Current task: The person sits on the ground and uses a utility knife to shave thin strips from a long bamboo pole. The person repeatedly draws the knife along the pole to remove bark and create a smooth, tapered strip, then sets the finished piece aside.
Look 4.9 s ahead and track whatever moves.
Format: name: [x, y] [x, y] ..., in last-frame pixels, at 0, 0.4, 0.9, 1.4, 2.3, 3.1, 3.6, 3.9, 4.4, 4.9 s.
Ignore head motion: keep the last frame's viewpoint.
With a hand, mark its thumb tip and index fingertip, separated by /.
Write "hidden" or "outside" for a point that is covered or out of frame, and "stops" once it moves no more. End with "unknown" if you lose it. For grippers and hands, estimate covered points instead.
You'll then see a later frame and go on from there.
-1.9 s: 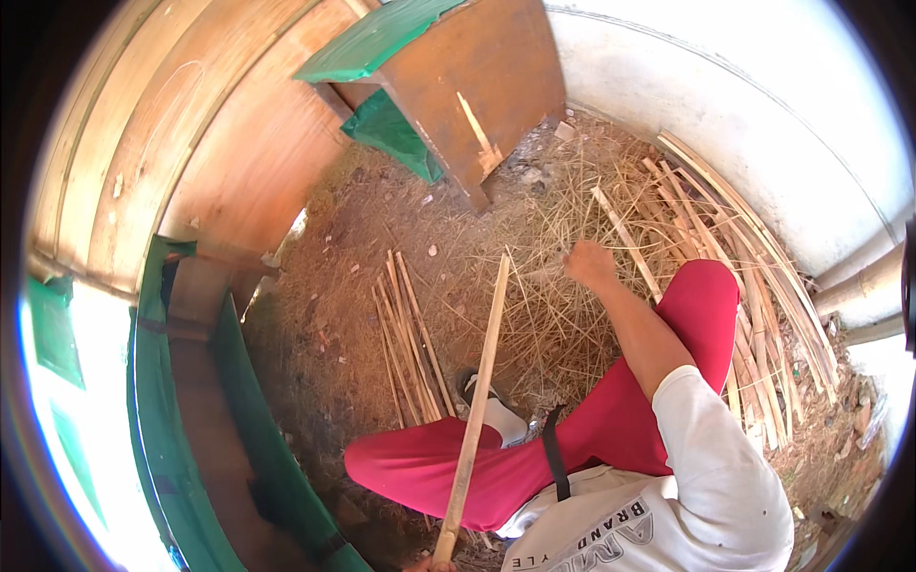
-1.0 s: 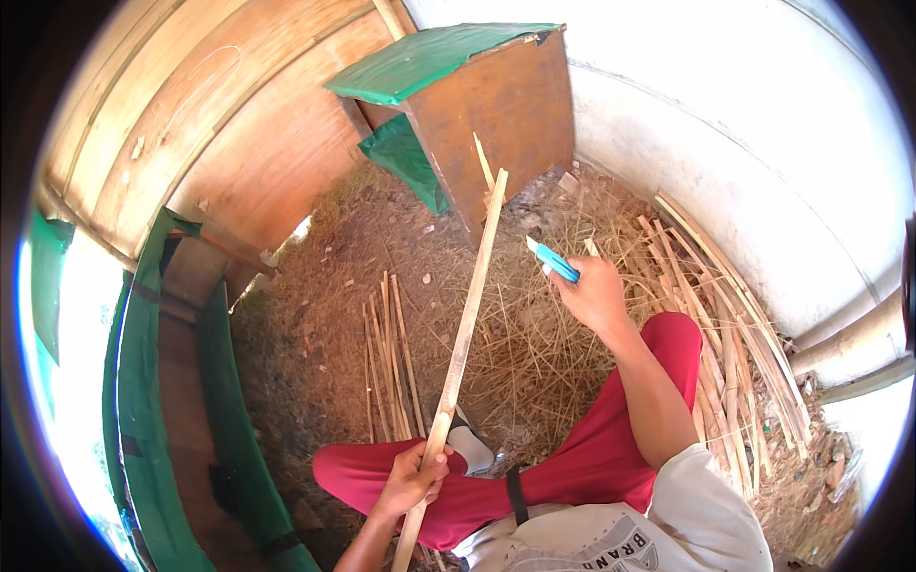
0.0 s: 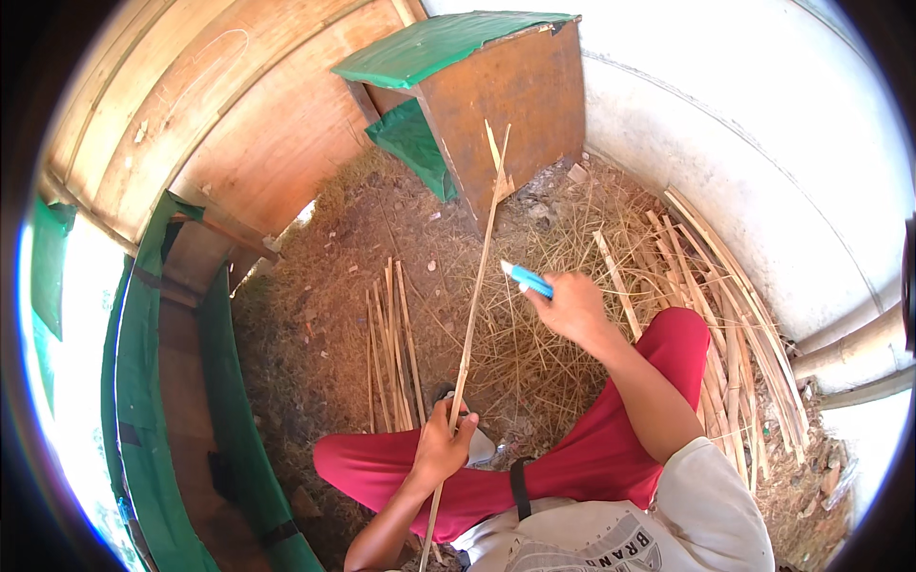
long flat bamboo strip: [467, 352] [460, 338] [466, 336] [480, 347] [481, 412] [480, 465] [433, 428] [416, 398] [436, 379] [460, 357]
blue utility knife: [532, 282] [521, 295] [529, 289] [510, 319] [523, 311] [558, 286] [598, 304] [530, 281] [524, 277] [513, 296]
left hand: [476, 416]/[460, 406] [456, 404]/[435, 392] [464, 398]/[441, 391] [495, 403]/[472, 415] [478, 466]/[470, 465] [465, 541]/[456, 541] [444, 512]/[435, 516] [440, 443]/[425, 444] [464, 427]/[450, 426] [449, 465]/[448, 464]
right hand: [528, 293]/[544, 297] [524, 307]/[533, 306] [527, 296]/[536, 297] [527, 327]/[531, 329] [532, 312]/[538, 315] [568, 291]/[572, 292] [574, 311]/[579, 307] [523, 296]/[538, 295] [503, 287]/[515, 295] [482, 297]/[485, 311]

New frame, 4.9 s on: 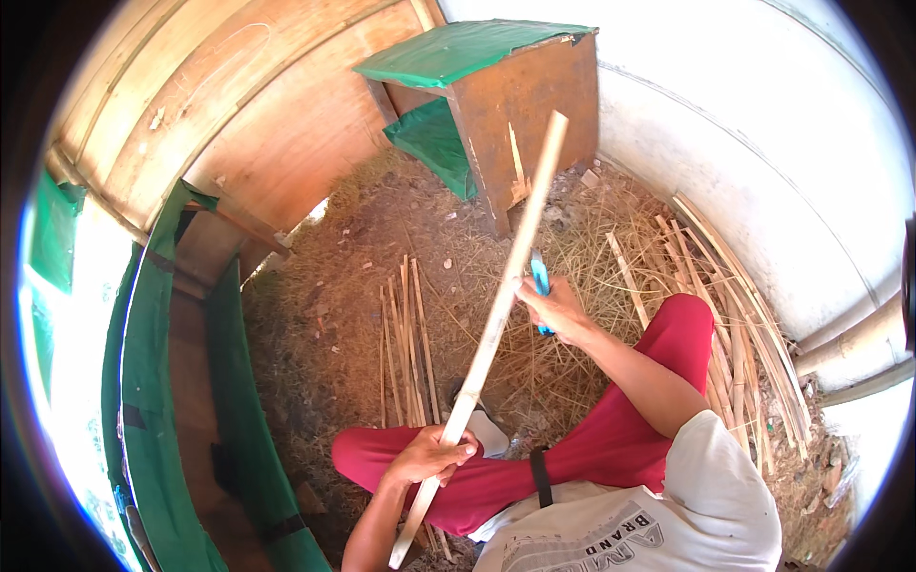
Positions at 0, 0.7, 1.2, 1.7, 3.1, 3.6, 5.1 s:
long flat bamboo strip: [490, 340] [503, 352] [503, 357] [509, 365] [485, 450] [463, 394] [499, 346]
blue utility knife: [541, 283] [548, 281] [540, 327] [541, 325] [587, 293] [563, 275] [525, 343]
left hand: [475, 448]/[473, 448] [501, 387]/[488, 395] [506, 391]/[498, 402] [515, 398]/[499, 407] [445, 537]/[437, 537] [441, 475]/[429, 477] [497, 383]/[484, 383]
right hand: [513, 283]/[514, 298] [530, 294]/[539, 298] [546, 331]/[556, 331] [552, 335]/[560, 334] [599, 298]/[602, 299] [575, 291]/[581, 288] [544, 352]/[545, 347]

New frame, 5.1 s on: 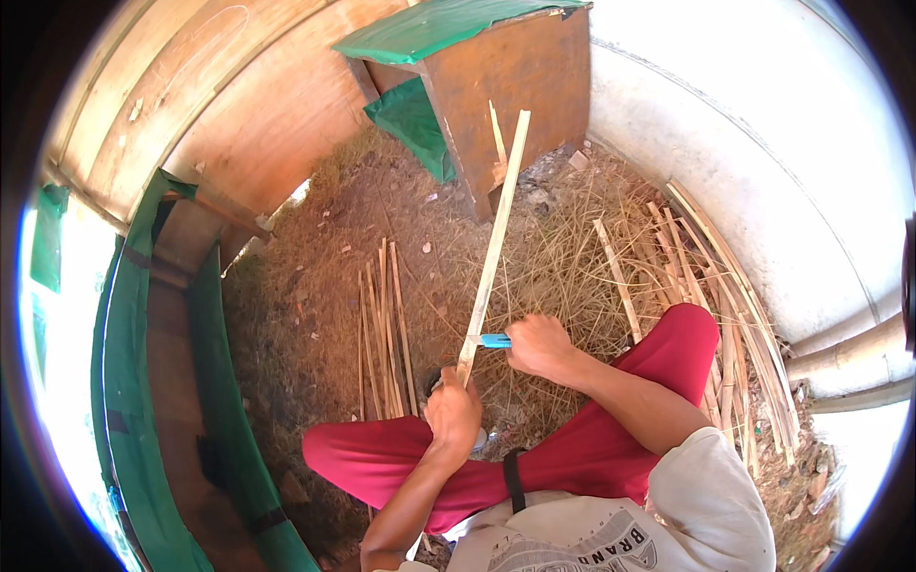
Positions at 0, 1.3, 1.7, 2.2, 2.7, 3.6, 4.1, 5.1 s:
long flat bamboo strip: [471, 343] [473, 365] [481, 394] [467, 434] [440, 420] [485, 371] [487, 368] [482, 344]
blue utility knife: [499, 340] [498, 336] [528, 298] [564, 273] [556, 276] [559, 258] [568, 246] [508, 331]
left hand: [468, 382]/[454, 382] [478, 393]/[471, 387] [480, 422]/[475, 418] [438, 511]/[428, 511] [423, 512]/[408, 514] [462, 459]/[461, 446] [454, 450]/[445, 439] [494, 375]/[476, 393]
right hand: [519, 350]/[521, 345] [513, 334]/[520, 336] [539, 304]/[543, 305] [578, 278]/[580, 281] [572, 286]/[573, 284] [557, 270]/[571, 273] [568, 259]/[581, 260] [520, 337]/[530, 338]

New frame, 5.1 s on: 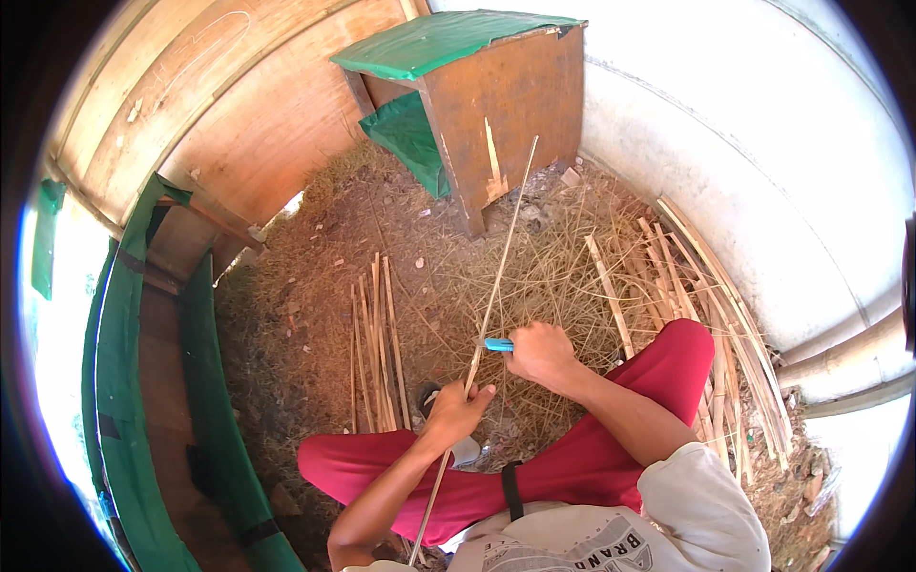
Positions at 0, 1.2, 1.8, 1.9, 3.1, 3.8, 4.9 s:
long flat bamboo strip: [477, 357] [469, 381] [467, 427] [466, 434] [390, 403] [461, 377] [474, 414]
blue utility knife: [502, 345] [494, 343] [535, 298] [538, 297] [554, 304] [490, 351] [518, 310]
left hand: [489, 388]/[471, 406] [473, 417]/[466, 414] [459, 479]/[452, 477] [454, 484]/[447, 483] [396, 517]/[383, 524] [467, 440]/[452, 446] [469, 476]/[458, 475]
right hand: [515, 350]/[524, 352] [509, 339]/[515, 340] [546, 298]/[551, 302] [546, 299]/[551, 303] [560, 317]/[565, 314] [500, 353]/[504, 353] [528, 311]/[533, 317]

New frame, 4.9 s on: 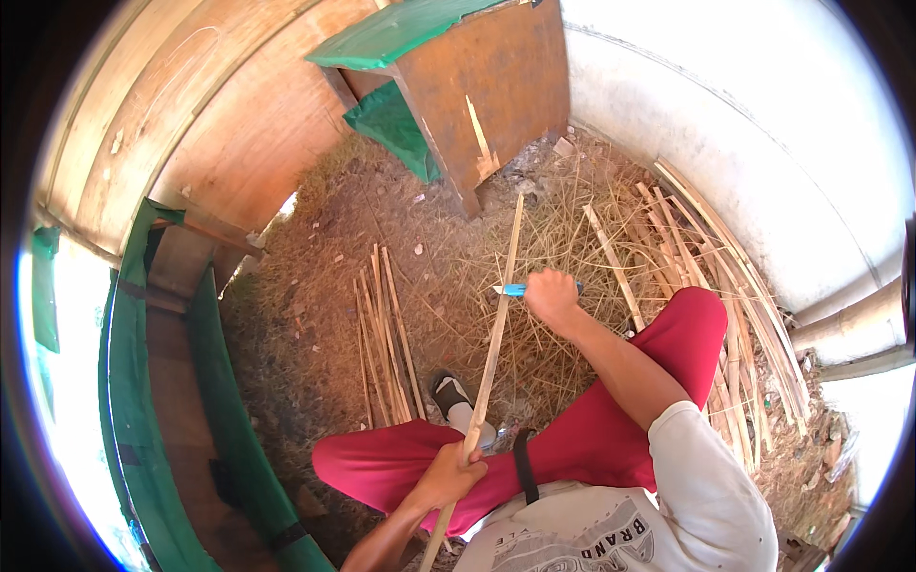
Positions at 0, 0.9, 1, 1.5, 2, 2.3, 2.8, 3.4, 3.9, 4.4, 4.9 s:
long flat bamboo strip: [482, 402] [476, 453] [456, 463] [442, 396] [480, 334] [485, 330] [481, 333] [490, 347] [461, 339] [464, 330] [472, 334]
blue utility knife: [520, 290] [566, 286] [569, 279] [536, 257] [596, 225] [604, 222] [593, 220] [562, 218] [551, 231] [532, 256] [533, 256]
left hand: [483, 465]/[471, 465] [439, 558]/[426, 556] [433, 566]/[417, 563] [421, 523]/[398, 513] [410, 443]/[398, 430] [410, 433]/[394, 421] [411, 440]/[399, 433] [472, 429]/[456, 436] [462, 422]/[445, 426] [457, 429]/[441, 427] [461, 432]/[443, 436]
right hand: [530, 290]/[536, 295] [575, 290]/[577, 290] [575, 289]/[580, 288] [514, 246]/[515, 268] [577, 188]/[571, 202] [588, 182]/[578, 196] [569, 188]/[561, 202] [551, 221]/[548, 231] [538, 235]/[533, 240] [501, 261]/[503, 270] [497, 263]/[500, 273]

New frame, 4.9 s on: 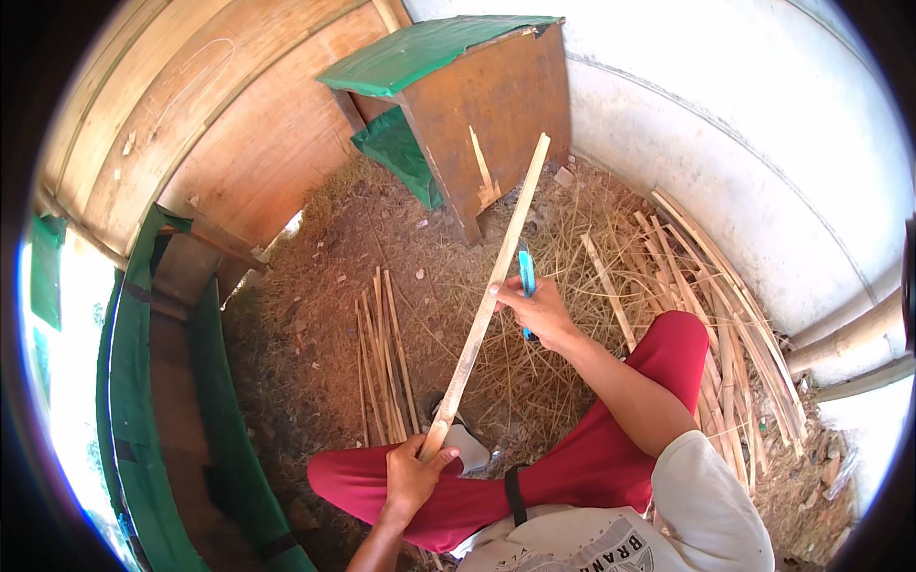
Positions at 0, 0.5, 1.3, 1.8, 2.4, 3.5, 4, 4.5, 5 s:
long flat bamboo strip: [468, 356] [468, 355] [470, 377] [469, 414] [464, 461] [440, 404] [456, 367] [466, 357] [471, 384]
blue utility knife: [528, 283] [509, 289] [494, 334] [507, 314] [541, 300] [507, 311] [496, 329] [489, 342] [494, 340]
left hand: [454, 450]/[437, 454] [456, 444]/[454, 444] [469, 412]/[470, 431] [468, 455]/[459, 466] [429, 540]/[422, 546] [429, 481]/[418, 485] [465, 406]/[444, 410] [485, 394]/[464, 402] [474, 423]/[468, 416]
right hand: [494, 290]/[497, 299] [504, 309]/[508, 303] [508, 336]/[515, 341] [523, 319]/[529, 322] [554, 301]/[560, 306] [509, 321]/[517, 321] [500, 338]/[504, 336] [503, 350]/[509, 348] [507, 338]/[513, 341]

